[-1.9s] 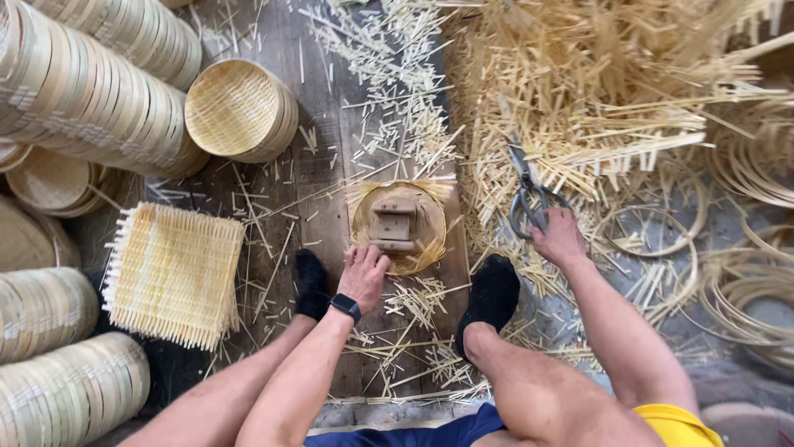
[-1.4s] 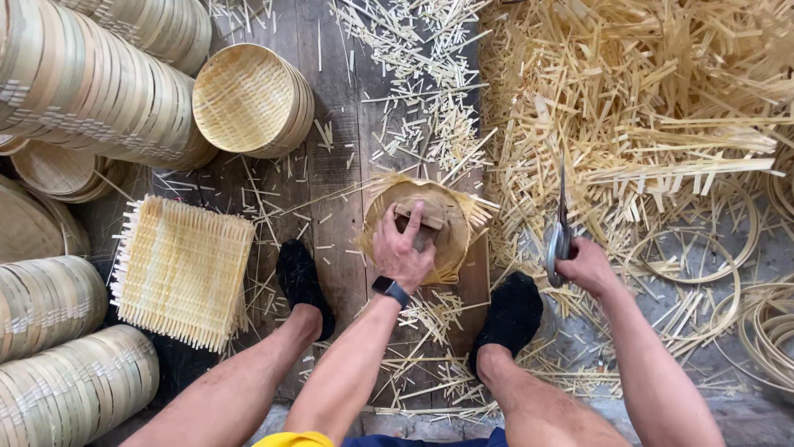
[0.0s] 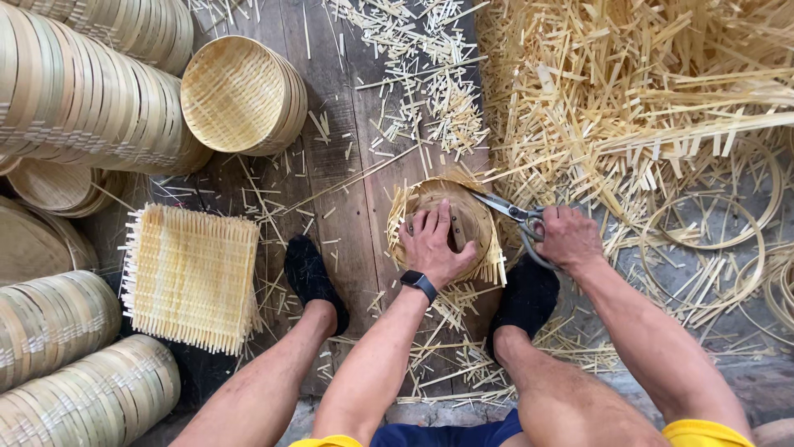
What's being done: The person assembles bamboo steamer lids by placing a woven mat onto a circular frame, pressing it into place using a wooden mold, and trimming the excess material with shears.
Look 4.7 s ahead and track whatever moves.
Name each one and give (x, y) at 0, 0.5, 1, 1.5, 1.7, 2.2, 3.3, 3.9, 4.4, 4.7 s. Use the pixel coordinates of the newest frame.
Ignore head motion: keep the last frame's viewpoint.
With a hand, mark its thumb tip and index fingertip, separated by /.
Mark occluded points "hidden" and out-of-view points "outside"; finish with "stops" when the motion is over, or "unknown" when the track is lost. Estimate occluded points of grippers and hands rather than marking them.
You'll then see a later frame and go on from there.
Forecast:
metal shears: (521, 217) (517, 205) (515, 209) (523, 207) (516, 208) (514, 209) (512, 204) (502, 202) (504, 200) (513, 202)
left hand: (471, 247)/(442, 199) (462, 259)/(460, 206) (468, 246)/(421, 192) (459, 256)/(434, 192) (459, 258)/(433, 193) (469, 246)/(424, 195) (447, 267)/(448, 202) (471, 246)/(438, 198) (462, 267)/(468, 217) (457, 263)/(469, 233)
right hand: (531, 228)/(550, 220) (525, 216)/(551, 205) (522, 226)/(552, 209) (527, 223)/(556, 206) (524, 217)/(549, 210) (527, 216)/(548, 213) (527, 218)/(549, 203) (510, 217)/(540, 197) (520, 215)/(542, 200) (529, 219)/(549, 200)

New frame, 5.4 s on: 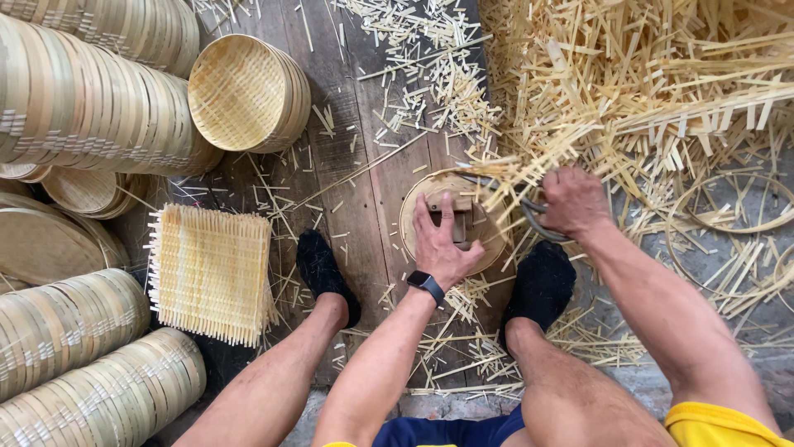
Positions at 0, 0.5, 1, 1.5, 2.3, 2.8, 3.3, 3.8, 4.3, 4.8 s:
metal shears: (524, 197) (527, 195) (601, 161) stops
round wooden mold with handle: (454, 220) (455, 224) (453, 228) (466, 237) (470, 231) (457, 221) (464, 209) (478, 194) (512, 221) (490, 216)
round woven bamboo lid: (454, 222) (454, 227) (455, 227) (467, 235) (471, 234) (458, 221) (454, 203) (474, 177) (407, 193) (372, 195)
left hand: (477, 243)/(446, 188) (460, 261)/(472, 203) (445, 189)/(428, 175) (465, 187)/(465, 179) (427, 221)/(418, 217) (441, 258)/(442, 252) (430, 242)/(423, 218) (440, 186)/(441, 168) (353, 173)/(368, 174) (298, 168)/(319, 176)
right hand: (542, 199)/(562, 189) (560, 200)/(571, 195) (556, 213)/(567, 210) (493, 208)/(495, 207) (518, 222)/(522, 223) (505, 236)/(504, 242) (493, 237)/(531, 199) (463, 221)/(506, 182) (524, 245)/(519, 205) (542, 227)/(524, 213)

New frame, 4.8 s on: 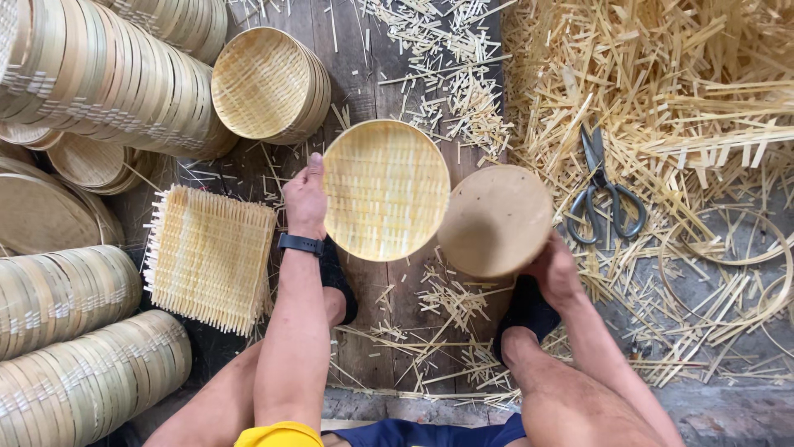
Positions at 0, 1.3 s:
round wooden mold with handle: (495, 221) (461, 215)
round woven bamboo lid: (383, 190) (327, 101)
left hand: (316, 156)/(333, 167) (330, 165)/(338, 153)
right hand: (546, 234)/(528, 221) (527, 255)/(530, 256)

